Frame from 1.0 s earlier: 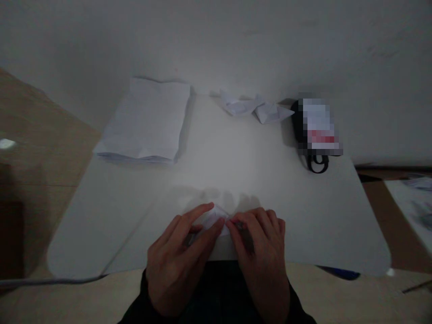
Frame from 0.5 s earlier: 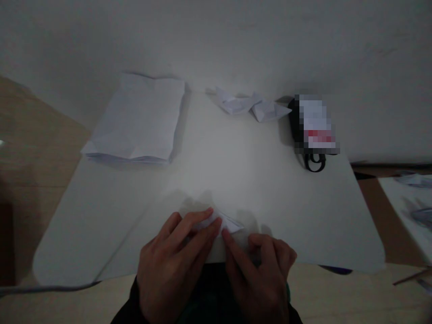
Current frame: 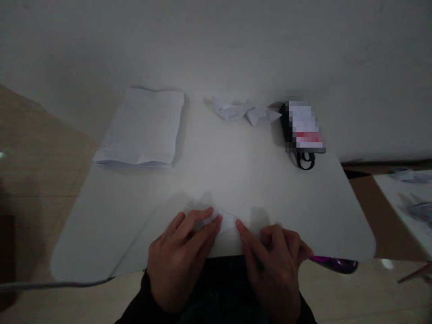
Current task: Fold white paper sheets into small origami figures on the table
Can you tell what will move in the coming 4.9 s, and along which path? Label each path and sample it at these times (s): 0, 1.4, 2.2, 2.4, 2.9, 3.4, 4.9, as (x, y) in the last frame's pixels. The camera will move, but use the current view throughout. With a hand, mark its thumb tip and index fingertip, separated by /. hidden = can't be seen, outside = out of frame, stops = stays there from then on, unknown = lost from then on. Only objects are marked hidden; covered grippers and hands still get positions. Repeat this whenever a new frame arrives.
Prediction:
small folded white origami paper: (221, 221) (212, 222) (213, 219) (218, 230) (249, 199) (222, 142) (235, 141)
left hand: (215, 231)/(222, 221) (203, 269)/(210, 245) (226, 272)/(216, 234) (191, 277)/(179, 239) (221, 158)/(225, 149) (227, 123)/(224, 128) (243, 152)/(227, 143)
right hand: (249, 238)/(239, 223) (230, 255)/(220, 232) (236, 255)/(220, 234) (239, 260)/(225, 242) (261, 207)/(262, 211) (230, 142)/(232, 143) (240, 137)/(238, 146)

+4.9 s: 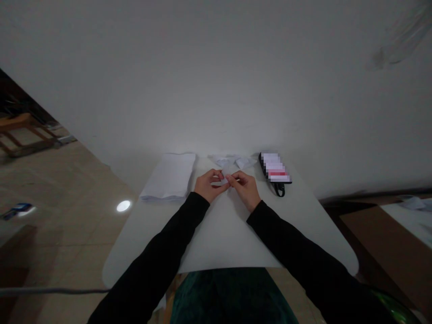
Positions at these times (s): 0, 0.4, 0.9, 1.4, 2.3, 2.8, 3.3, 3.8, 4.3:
left hand: (231, 185)/(222, 181) (231, 188)/(222, 180) (229, 189)/(221, 180) (223, 179)/(220, 174) (227, 182)/(217, 169) (229, 189)/(226, 177) (230, 185)/(227, 183) (232, 183)/(221, 175) (233, 187)/(229, 177)
right hand: (227, 177)/(229, 182) (225, 179)/(226, 177) (225, 181)/(226, 178) (229, 178)/(231, 176) (234, 182)/(229, 183) (227, 180)/(228, 180) (229, 178)/(229, 177) (231, 176)/(231, 174) (233, 177)/(234, 179)

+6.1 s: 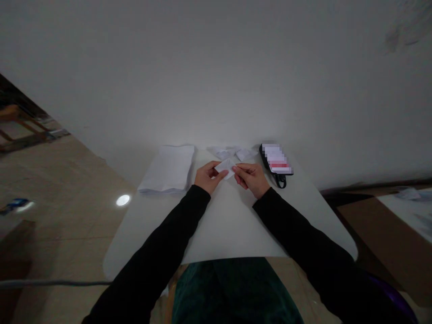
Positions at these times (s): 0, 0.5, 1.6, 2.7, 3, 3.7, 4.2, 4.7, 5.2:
small folded white origami paper: (227, 168) (230, 173) (220, 178) (221, 192) (219, 194) (217, 196) (216, 199) (219, 205) (221, 205)
left hand: (229, 171)/(225, 167) (231, 175)/(230, 169) (219, 171)/(217, 171) (221, 187)/(224, 188) (220, 190)/(221, 194) (215, 193)/(217, 193) (211, 198)/(212, 197) (215, 208)/(217, 205) (219, 204)/(222, 206)
right hand: (232, 167)/(234, 178) (233, 167)/(232, 168) (226, 173)/(228, 178) (225, 187)/(225, 184) (225, 190)/(224, 190) (216, 203)/(219, 198) (223, 204)/(224, 204) (227, 206)/(226, 212) (226, 204)/(225, 210)

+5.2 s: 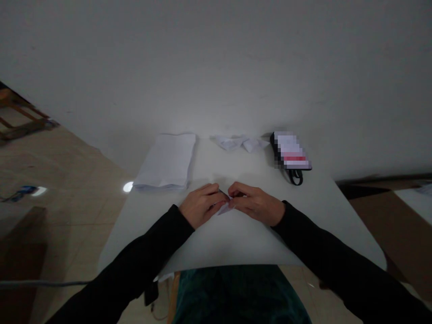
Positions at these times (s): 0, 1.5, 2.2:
small folded white origami paper: (226, 204) (227, 204) (218, 207)
right hand: (232, 205)/(231, 211) (226, 214)/(229, 209) (219, 201)/(221, 205)

